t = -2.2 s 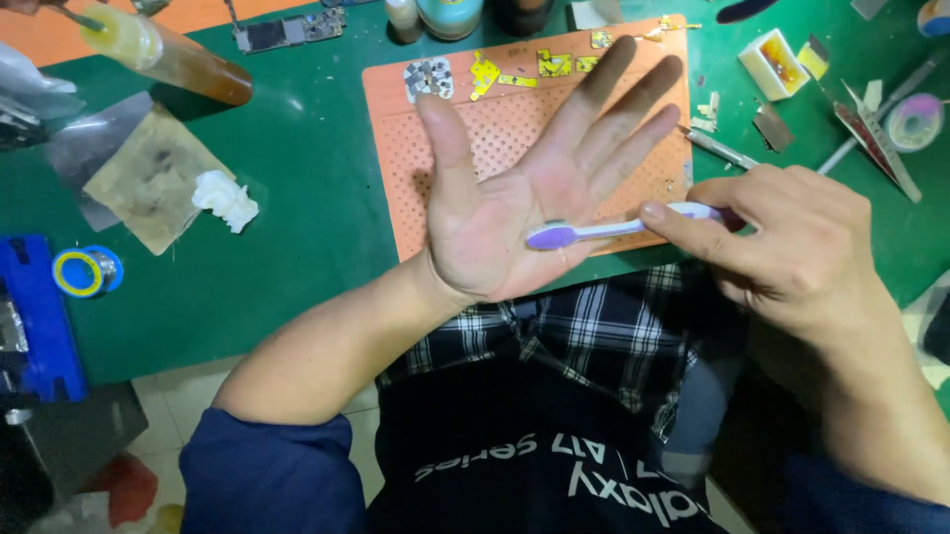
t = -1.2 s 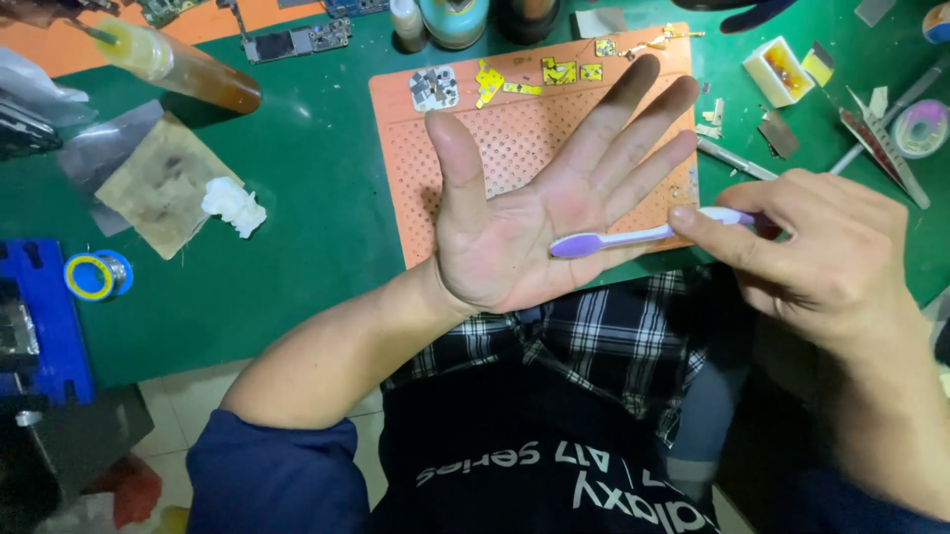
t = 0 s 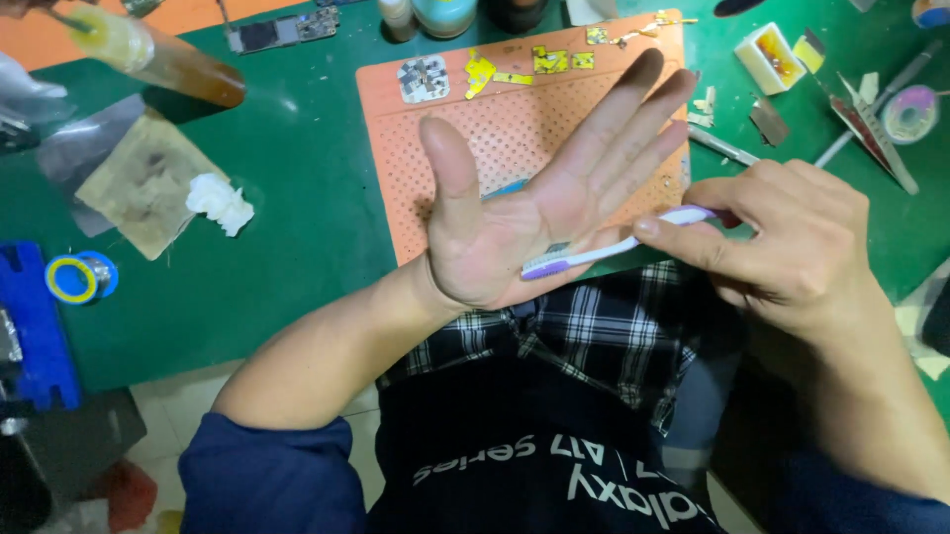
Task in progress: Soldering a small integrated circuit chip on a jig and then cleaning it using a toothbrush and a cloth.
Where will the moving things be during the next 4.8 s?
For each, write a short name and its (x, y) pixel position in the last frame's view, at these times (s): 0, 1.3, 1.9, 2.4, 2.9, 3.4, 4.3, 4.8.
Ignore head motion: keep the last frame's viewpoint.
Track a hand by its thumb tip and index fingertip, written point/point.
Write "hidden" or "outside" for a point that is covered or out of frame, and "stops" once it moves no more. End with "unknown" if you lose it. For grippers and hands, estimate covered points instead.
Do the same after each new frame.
purple and white toothbrush: (631, 242) (661, 219) (638, 241) (700, 211) (605, 358) (667, 258) (677, 227) (653, 235)
left hand: (422, 136)/(657, 65) (424, 130)/(642, 63) (424, 135)/(644, 60) (439, 124)/(643, 61) (484, 160)/(659, 109) (434, 123)/(644, 72) (481, 140)/(674, 116) (481, 138)/(668, 115)
right hand: (705, 236)/(641, 223) (747, 197)/(681, 201) (717, 263)/(649, 225) (731, 235)/(702, 172) (589, 296)/(610, 287) (721, 252)/(698, 220) (747, 204)/(695, 177) (723, 211)/(669, 190)

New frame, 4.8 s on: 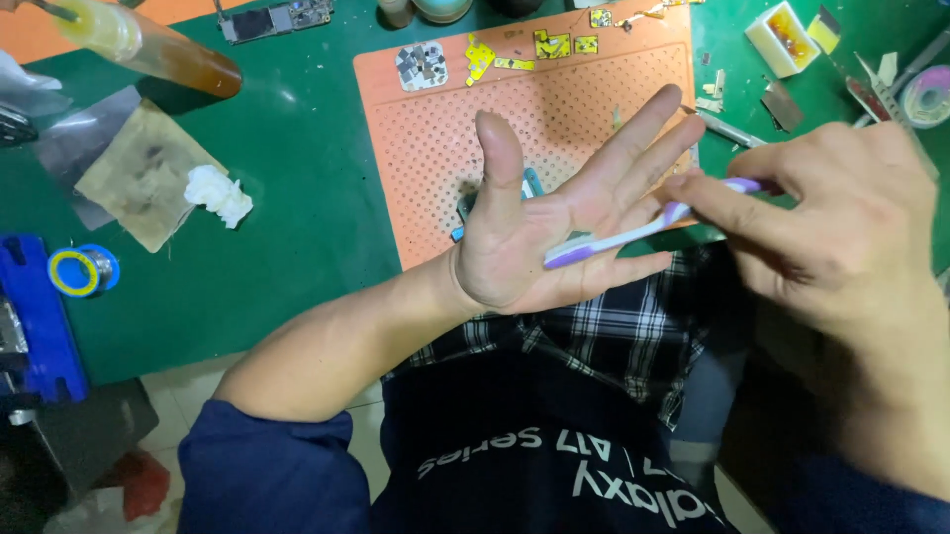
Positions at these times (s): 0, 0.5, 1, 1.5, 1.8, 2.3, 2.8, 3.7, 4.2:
purple and white toothbrush: (658, 224) (658, 231) (695, 234) (697, 228) (679, 229) (663, 237) (676, 227) (762, 176) (697, 201)
small dark square chip: (577, 236) (582, 245) (585, 258) (588, 270) (586, 264) (582, 254) (580, 249) (524, 204) (523, 188)
left hand: (476, 123)/(673, 97) (483, 135)/(681, 109) (535, 142)/(695, 145) (535, 149)/(697, 165) (535, 147)/(692, 156) (512, 134)/(695, 139) (485, 132)/(686, 119) (366, 107)/(575, 27) (368, 104)/(556, 6)
right hand: (731, 198)/(674, 177) (727, 219)/(681, 194) (763, 233)/(707, 185) (746, 205)/(709, 180) (743, 213)/(689, 187) (729, 194)/(671, 192) (754, 195)/(701, 189) (829, 170)/(805, 131) (743, 180)/(735, 164)

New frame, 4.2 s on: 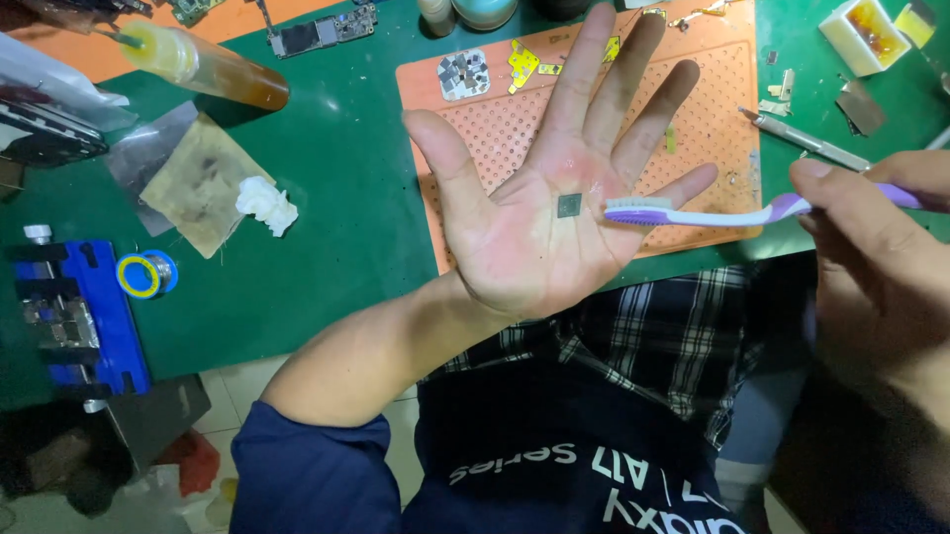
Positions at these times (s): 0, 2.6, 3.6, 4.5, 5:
purple and white toothbrush: (760, 217) hidden outside hidden hidden
small dark square chip: (568, 205) (517, 163) hidden (584, 218) (571, 222)
crumpled white tissue wad: (267, 205) (267, 205) (555, 187) (631, 190) (643, 208)
left hand: (412, 123)/(608, 12) (395, 50)/outside (392, 104)/outside (449, 97)/(705, 25) (414, 124)/outside
right hand: (814, 193)/(805, 176) (723, 312)/(736, 265) (536, 247)/(524, 241) (648, 253)/(636, 222) (624, 247)/(627, 236)

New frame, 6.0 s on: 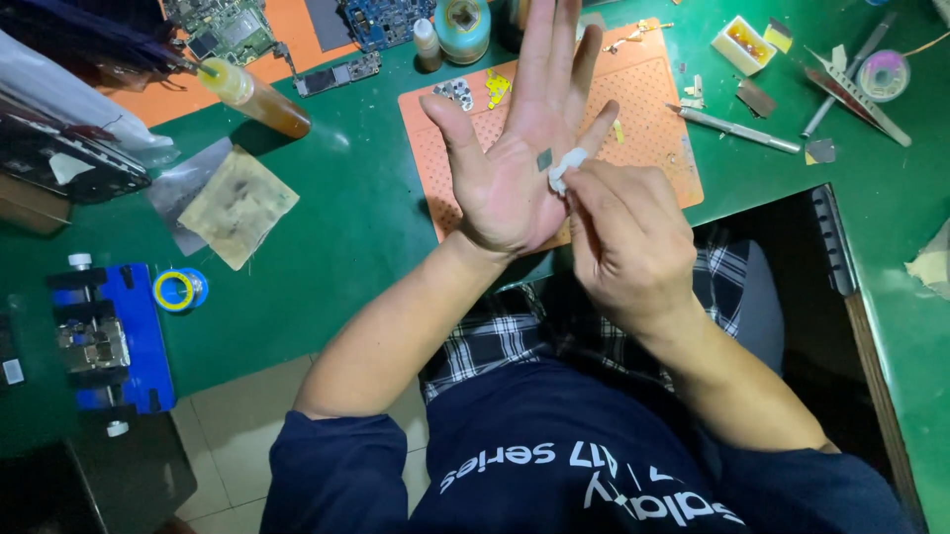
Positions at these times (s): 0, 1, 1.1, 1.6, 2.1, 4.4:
small dark square chip: (543, 159) (550, 163) (553, 165) (556, 168) (558, 171) hidden
crumpled white tissue wad: (567, 169) (581, 184) (598, 169) (559, 150) hidden (635, 252)
left hand: (426, 105)/outside (426, 98)/(570, 1) (435, 99)/(575, 7) (446, 96)/(606, 17) (446, 90)/(604, 14) (404, 81)/(541, 11)
right hand: (574, 189)/(567, 178) (595, 212)/(581, 182) (603, 185)/(601, 170) (584, 160)/(571, 141) (600, 165)/(586, 143) (642, 269)/(632, 245)

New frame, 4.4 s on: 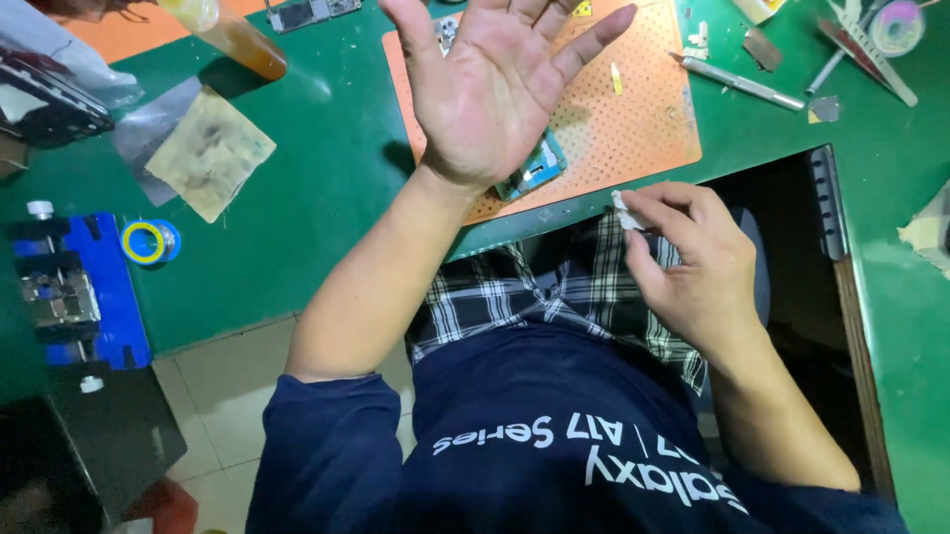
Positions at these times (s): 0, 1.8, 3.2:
crumpled white tissue wad: (628, 212) (922, 94) (922, 94)
left hand: (383, 4)/outside (577, 266)/(565, 258) (636, 406)/(645, 376)

